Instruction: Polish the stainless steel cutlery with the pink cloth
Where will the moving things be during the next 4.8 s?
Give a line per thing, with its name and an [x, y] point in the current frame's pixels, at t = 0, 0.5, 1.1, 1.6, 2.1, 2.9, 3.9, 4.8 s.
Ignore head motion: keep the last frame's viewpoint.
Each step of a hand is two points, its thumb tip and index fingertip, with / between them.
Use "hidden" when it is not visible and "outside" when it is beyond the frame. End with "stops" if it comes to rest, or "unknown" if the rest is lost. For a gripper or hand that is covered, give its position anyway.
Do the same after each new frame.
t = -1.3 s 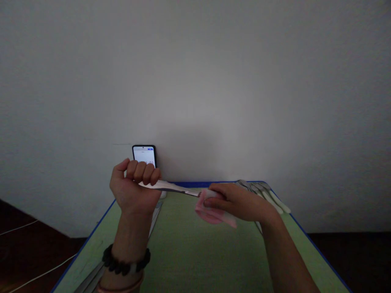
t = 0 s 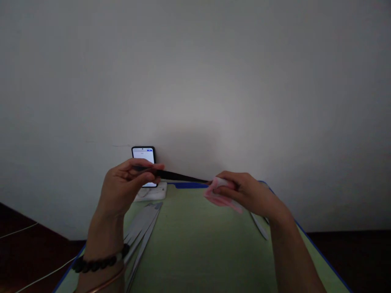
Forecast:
pink and white cloth: [221, 195] [203, 210] [199, 204] [223, 208] [227, 205] [241, 211] [231, 205] [228, 206]
stainless steel table knife: [182, 177] [197, 182] [190, 181] [185, 183] [187, 179] [198, 183] [199, 179] [211, 181]
left hand: [156, 174]/[149, 164] [188, 169]/[186, 168] [163, 151]/[157, 169] [130, 155]/[120, 173] [125, 152]/[124, 168] [175, 159]/[161, 178] [162, 150]/[167, 164] [198, 170]/[196, 170]
right hand: [216, 189]/[214, 189] [195, 198]/[201, 207] [189, 198]/[196, 202] [211, 204]/[213, 202] [214, 200]/[221, 201] [218, 203]/[228, 202] [215, 195]/[225, 206] [212, 195]/[223, 204]

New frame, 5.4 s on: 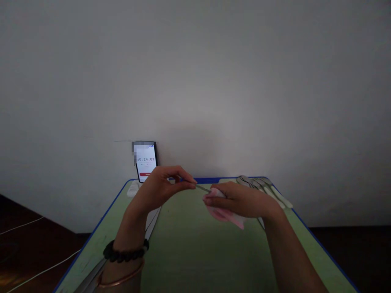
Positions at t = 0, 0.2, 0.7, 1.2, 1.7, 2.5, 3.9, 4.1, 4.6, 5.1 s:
pink and white cloth: [221, 210] [226, 206] [217, 208] [218, 206] [221, 211] [207, 201] [189, 190] [192, 194] [208, 185] [199, 190]
stainless steel table knife: [204, 189] [199, 180] [186, 178] [185, 176] [183, 180] [196, 179] [193, 191] [194, 197] [202, 211] [199, 210]
left hand: [195, 184]/[194, 183] [177, 168]/[173, 166] [155, 156]/[153, 159] [157, 157]/[155, 156] [148, 158]/[146, 157] [188, 170]/[189, 168] [198, 210]/[197, 223] [200, 212]/[201, 219] [199, 227]/[198, 229] [198, 225]/[196, 226]
right hand: [207, 199]/[215, 206] [211, 196]/[218, 205] [203, 198]/[211, 207] [203, 196]/[211, 206] [203, 200]/[212, 210] [193, 187]/[206, 205] [190, 182]/[188, 186] [193, 184]/[191, 189] [210, 176]/[205, 179] [202, 181]/[198, 190]

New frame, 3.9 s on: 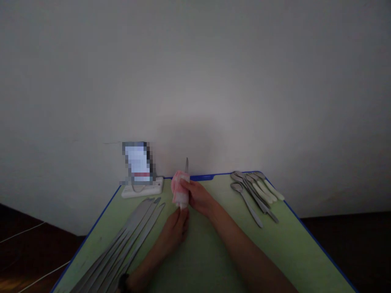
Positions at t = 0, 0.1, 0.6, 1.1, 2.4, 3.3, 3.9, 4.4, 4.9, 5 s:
pink and white cloth: [180, 188] [185, 191] [201, 182] [193, 187] [192, 188] [194, 183] [195, 180] [189, 190] [192, 182] [194, 181]
stainless steel table knife: [185, 189] [186, 194] [195, 207] [192, 206] [191, 207] [193, 205] stops
left hand: [188, 206]/[188, 220] [191, 209]/[193, 215] [192, 223]/[191, 225] [190, 222]/[189, 222] [190, 221]/[190, 221] [190, 218]/[191, 222] [192, 222]/[192, 224] [189, 218]/[190, 222] stops
right hand: [180, 180]/[179, 184] [185, 181]/[183, 186] [202, 172]/[198, 176] [194, 178]/[190, 188] [192, 179]/[192, 189] [195, 174]/[193, 185] [197, 172]/[193, 183] [189, 181]/[190, 192] [193, 174]/[191, 184] [194, 172]/[191, 182]

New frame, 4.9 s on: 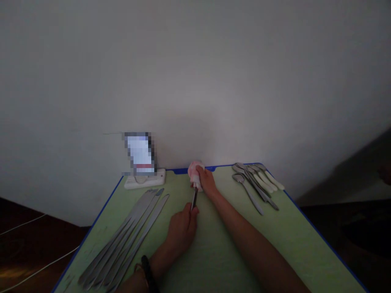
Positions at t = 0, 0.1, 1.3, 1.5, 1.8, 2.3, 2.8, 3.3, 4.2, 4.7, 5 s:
pink and white cloth: [195, 174] [197, 173] [202, 170] [203, 170] [191, 175] stops
stainless steel table knife: [195, 194] [197, 193] [198, 189] [201, 184] [191, 180] [202, 190] [231, 202] [239, 199] [244, 199] [240, 197] [240, 197]
left hand: [195, 208]/[196, 214] [195, 208]/[196, 214] [196, 205]/[197, 215] [197, 205]/[198, 215] [192, 199]/[194, 207] [201, 208]/[197, 203] [203, 211]/[200, 214] [202, 212]/[200, 214] [203, 213]/[200, 216] [160, 197]/[157, 193] [156, 214]/[155, 212]

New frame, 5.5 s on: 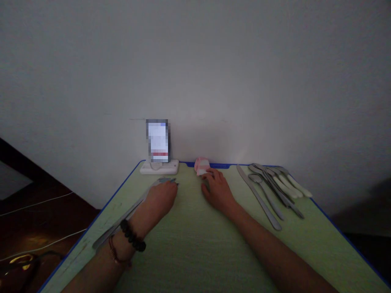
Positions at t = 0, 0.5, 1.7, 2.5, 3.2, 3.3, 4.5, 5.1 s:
pink and white cloth: [202, 166] [202, 166] [223, 169] [209, 176] [211, 173] [211, 173] [207, 175] [210, 172]
stainless steel table knife: [156, 214] [157, 213] [195, 201] [203, 187] [201, 187] [202, 187] [186, 179] [200, 181]
left hand: [169, 196]/[173, 194] [169, 192]/[169, 196] [202, 190]/[206, 191] [205, 186]/[204, 192] [205, 185]/[207, 192] [206, 185]/[206, 193] [195, 179]/[193, 183] [201, 186]/[198, 178]
right hand: [204, 184]/[203, 179] [204, 184]/[203, 178] [223, 167]/[225, 165] [213, 173]/[212, 170] [217, 168]/[213, 170] [221, 164]/[213, 170] [210, 177]/[209, 173] [224, 162]/[214, 163]

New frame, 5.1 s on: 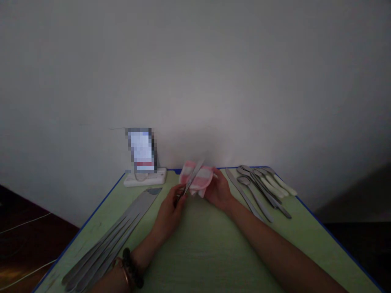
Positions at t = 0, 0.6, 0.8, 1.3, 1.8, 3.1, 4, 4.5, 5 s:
pink and white cloth: [197, 178] [191, 183] [202, 176] [212, 172] [199, 178] [199, 185] [193, 191] [201, 179] [198, 181]
stainless steel table knife: [186, 189] [192, 192] [197, 194] [204, 198] [199, 185] [201, 189] [198, 180] [201, 188] [197, 188]
left hand: [187, 195]/[185, 186] [193, 203]/[192, 210] [194, 207]/[194, 215] [202, 230]/[202, 223] [195, 209]/[189, 218] [199, 220]/[193, 226] [196, 213]/[193, 230] [196, 217]/[188, 234] [195, 204]/[190, 219]
right hand: [210, 168]/[199, 170] [195, 180]/[192, 180] [205, 168]/[201, 171] [215, 162]/[210, 163] [201, 170]/[196, 182] [198, 177]/[196, 188] [187, 187]/[191, 193] [199, 172]/[199, 181] [195, 175]/[195, 184]

